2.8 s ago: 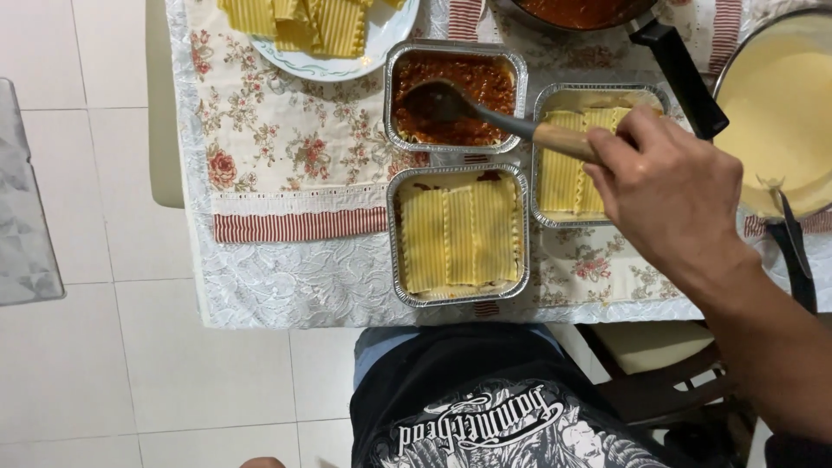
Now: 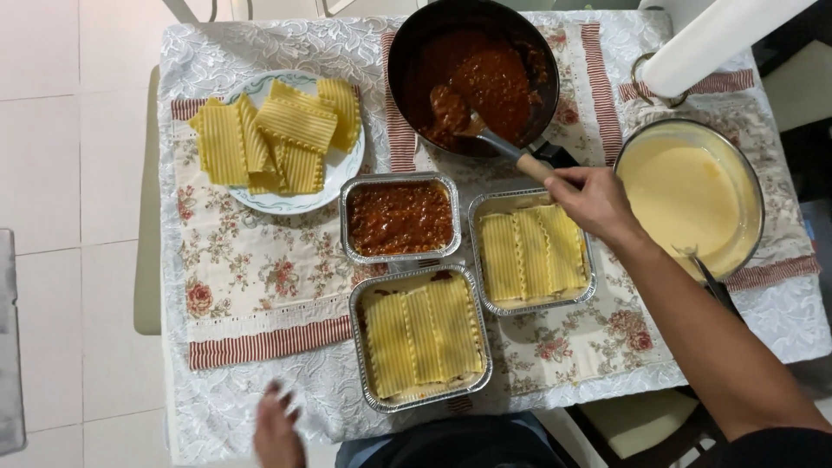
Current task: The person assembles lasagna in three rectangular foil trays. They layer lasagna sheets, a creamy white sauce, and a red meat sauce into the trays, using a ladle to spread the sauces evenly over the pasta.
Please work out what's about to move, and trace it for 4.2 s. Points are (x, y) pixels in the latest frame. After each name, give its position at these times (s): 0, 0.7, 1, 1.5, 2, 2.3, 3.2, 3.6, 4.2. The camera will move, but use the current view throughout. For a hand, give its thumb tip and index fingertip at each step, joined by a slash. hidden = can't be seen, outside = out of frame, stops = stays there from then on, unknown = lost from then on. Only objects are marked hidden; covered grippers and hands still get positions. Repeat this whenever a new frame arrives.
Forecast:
gray ladle with wooden handle: (502, 144) (534, 150) (561, 194) (507, 341) (508, 352) (516, 338) (507, 369) (466, 340) (516, 370)
left hand: (280, 387)/(294, 371) (348, 368)/(358, 354) (335, 360)/(358, 352) (315, 365)/(354, 352) (314, 378)/(354, 361) (317, 385)/(359, 372) stops
right hand: (548, 180)/(550, 177) (579, 191)/(586, 187) (637, 246)/(632, 236) (584, 376)/(576, 346) (582, 395)/(576, 361) (596, 372)/(586, 349) (588, 398)/(578, 369) (535, 352)/(533, 334) (596, 393)/(583, 366)

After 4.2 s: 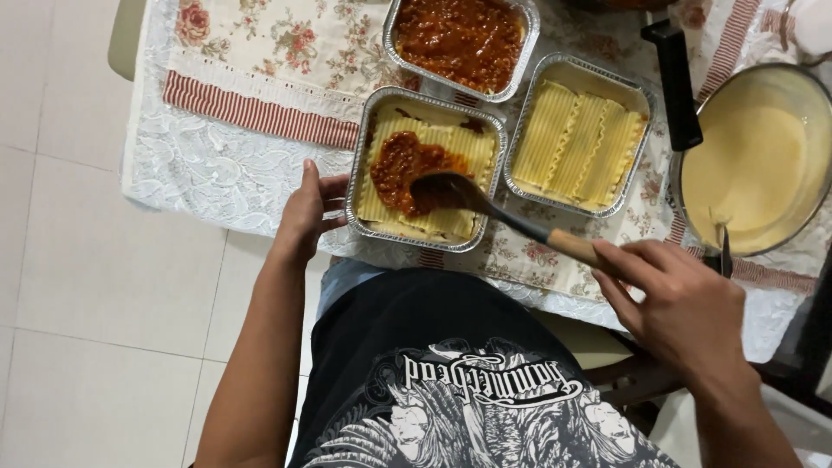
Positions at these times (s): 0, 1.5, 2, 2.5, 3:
gray ladle with wooden handle: (523, 226) (466, 227) (512, 222) (547, 222) (568, 203)
right hand: (595, 272)/(597, 243) (542, 270)/(543, 247) (579, 278)/(589, 250) (618, 287)/(628, 258) (638, 277)/(632, 254)

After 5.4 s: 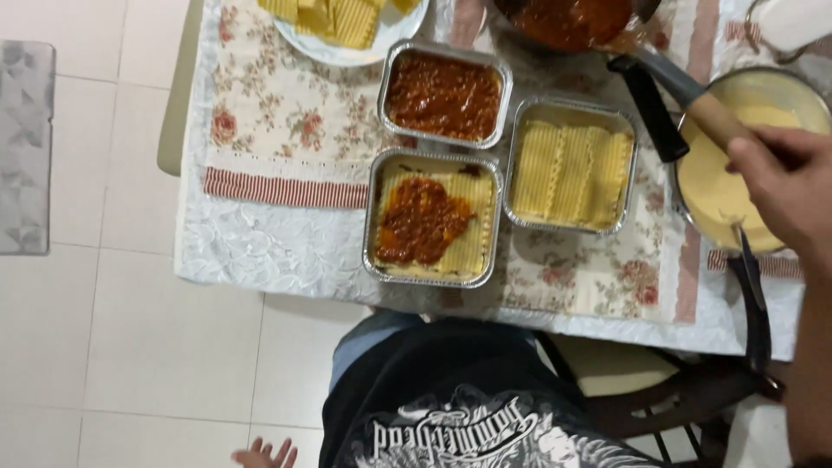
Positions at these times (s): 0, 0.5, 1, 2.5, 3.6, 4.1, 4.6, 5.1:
gray ladle with wooden handle: (670, 78) (535, 257) (541, 264) (551, 240) (537, 211) (531, 260) (476, 231) (482, 269)
left hand: (234, 448)/(256, 442) (214, 406)/(244, 397) (211, 410)/(240, 402) (202, 403)/(231, 394) (203, 427)/(233, 415) (212, 397)/(242, 389) (208, 430)/(240, 419) (200, 418)/(232, 409)
right hand: (740, 141)/(729, 143) (605, 304)/(608, 275) (612, 314)/(613, 288) (617, 283)/(624, 265) (607, 259)/(616, 236) (593, 317)/(601, 294) (532, 276)/(545, 255) (549, 324)/(555, 287)

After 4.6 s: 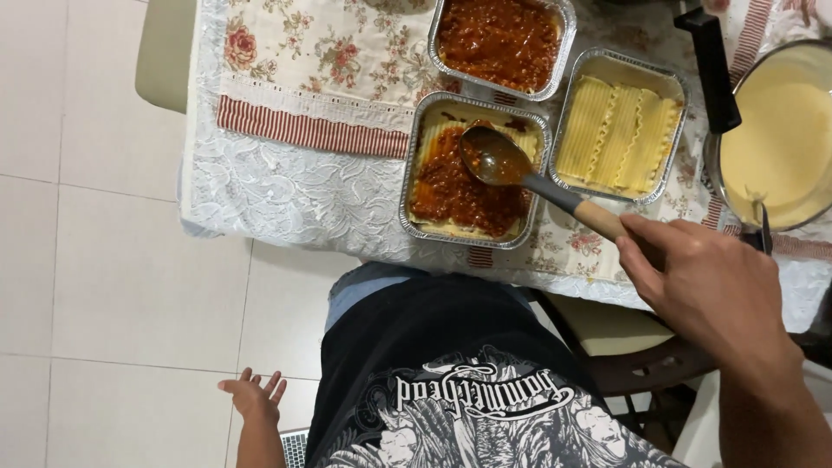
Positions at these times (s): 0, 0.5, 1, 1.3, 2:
gray ladle with wooden handle: (553, 192) (553, 233) (613, 254) (611, 237) (637, 159)
left hand: (219, 383)/(249, 373) (211, 372)/(241, 362) (202, 332)/(232, 328) (207, 344)/(237, 337) (214, 370)/(243, 361)
right hand: (619, 244)/(627, 222) (631, 293)/(633, 256) (712, 309)/(702, 279) (724, 291)/(696, 255) (735, 191)/(727, 166)

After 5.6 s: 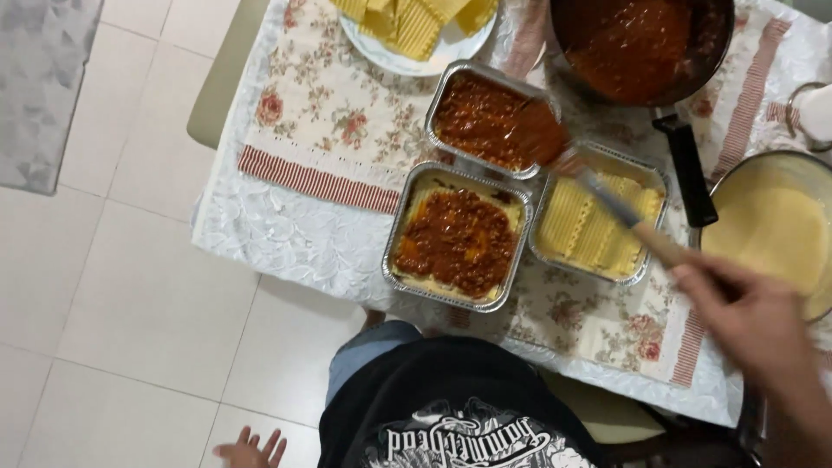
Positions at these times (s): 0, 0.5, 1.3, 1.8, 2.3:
gray ladle with wooden handle: (606, 198) (509, 247) (501, 265) (518, 266) (494, 257)
left hand: (214, 446)/(244, 433) (196, 446)/(231, 432) (182, 421)/(219, 408) stops
right hand: (681, 279)/(679, 255) (564, 323)/(572, 296) (557, 331)/(559, 310) (576, 336)/(577, 321) (545, 317)/(550, 302)

